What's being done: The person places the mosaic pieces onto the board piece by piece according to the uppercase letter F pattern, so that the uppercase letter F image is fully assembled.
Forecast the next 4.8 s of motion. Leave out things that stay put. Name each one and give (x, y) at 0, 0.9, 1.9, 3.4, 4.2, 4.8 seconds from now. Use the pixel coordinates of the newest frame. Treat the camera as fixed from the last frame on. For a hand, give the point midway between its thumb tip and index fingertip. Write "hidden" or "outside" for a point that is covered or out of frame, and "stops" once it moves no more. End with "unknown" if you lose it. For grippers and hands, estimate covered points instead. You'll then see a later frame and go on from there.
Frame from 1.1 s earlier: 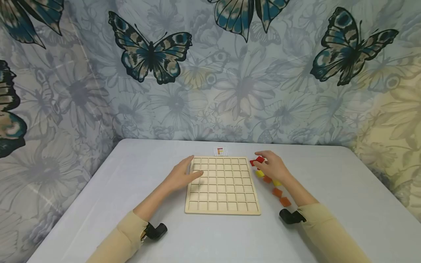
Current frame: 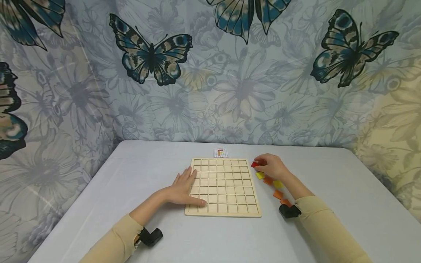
red square tile: (255, 164) (254, 164) (240, 164) (213, 168) stops
right hand: (261, 165) (261, 164) (246, 164) (219, 168) (223, 165) (248, 164)

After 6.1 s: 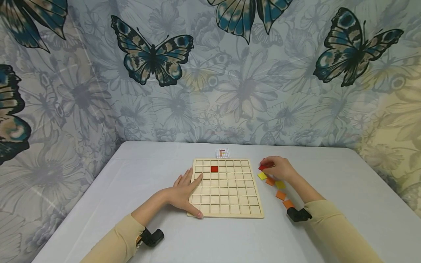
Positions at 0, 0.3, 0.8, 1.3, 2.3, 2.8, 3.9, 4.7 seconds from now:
red square tile: (262, 167) (262, 167) (261, 167) (252, 166) (228, 169) (224, 169) stops
right hand: (268, 168) (268, 168) (268, 167) (259, 166) (234, 169) (230, 169) (235, 165) (268, 162)

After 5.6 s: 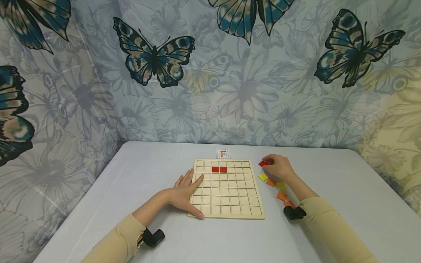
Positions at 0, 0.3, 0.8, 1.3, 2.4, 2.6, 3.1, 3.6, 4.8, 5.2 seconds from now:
red square tile: (262, 164) (262, 164) (255, 162) (243, 167) (232, 169) stops
right hand: (269, 164) (269, 164) (262, 162) (249, 166) (239, 168) (239, 168) (244, 166) (269, 168) (277, 172) (276, 172)

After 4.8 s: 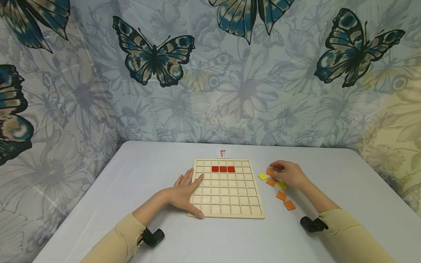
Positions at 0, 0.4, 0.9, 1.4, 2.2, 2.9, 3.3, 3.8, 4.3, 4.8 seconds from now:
orange square tile: (270, 172) (269, 172) (263, 171) (252, 173) (236, 177) (225, 176) (220, 177) (217, 176) stops
right hand: (276, 171) (276, 171) (269, 170) (257, 172) (242, 176) (231, 178) (227, 179) (224, 178) stops

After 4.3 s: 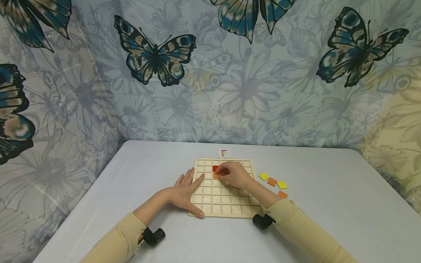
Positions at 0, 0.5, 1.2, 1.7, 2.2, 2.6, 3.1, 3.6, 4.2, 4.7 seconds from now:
orange square tile: (272, 182) (272, 182) (272, 182) (272, 182) (272, 182) (270, 182) (269, 182) (258, 178) (243, 180) (233, 182)
right hand: (223, 177) (224, 176) (235, 176) (256, 176) (274, 181) (275, 182) (275, 183) (263, 178) (247, 180) (238, 182)

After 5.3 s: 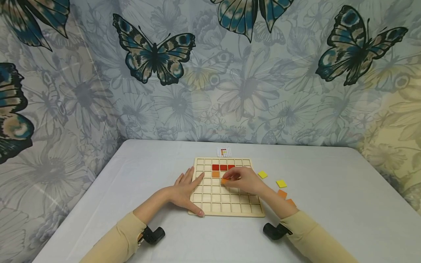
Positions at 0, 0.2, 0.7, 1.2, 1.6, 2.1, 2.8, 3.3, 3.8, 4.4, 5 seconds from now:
orange square tile: (224, 181) (222, 183) (217, 182) stops
orange square tile: (282, 194) (282, 194) (282, 194) (282, 194) (282, 194) hidden hidden (281, 194) (274, 192) (270, 191) (253, 190)
right hand: (230, 182) (227, 184) (223, 183) (223, 183) (233, 182) (246, 182) (270, 190) (284, 195) (280, 194) (275, 191) (259, 190)

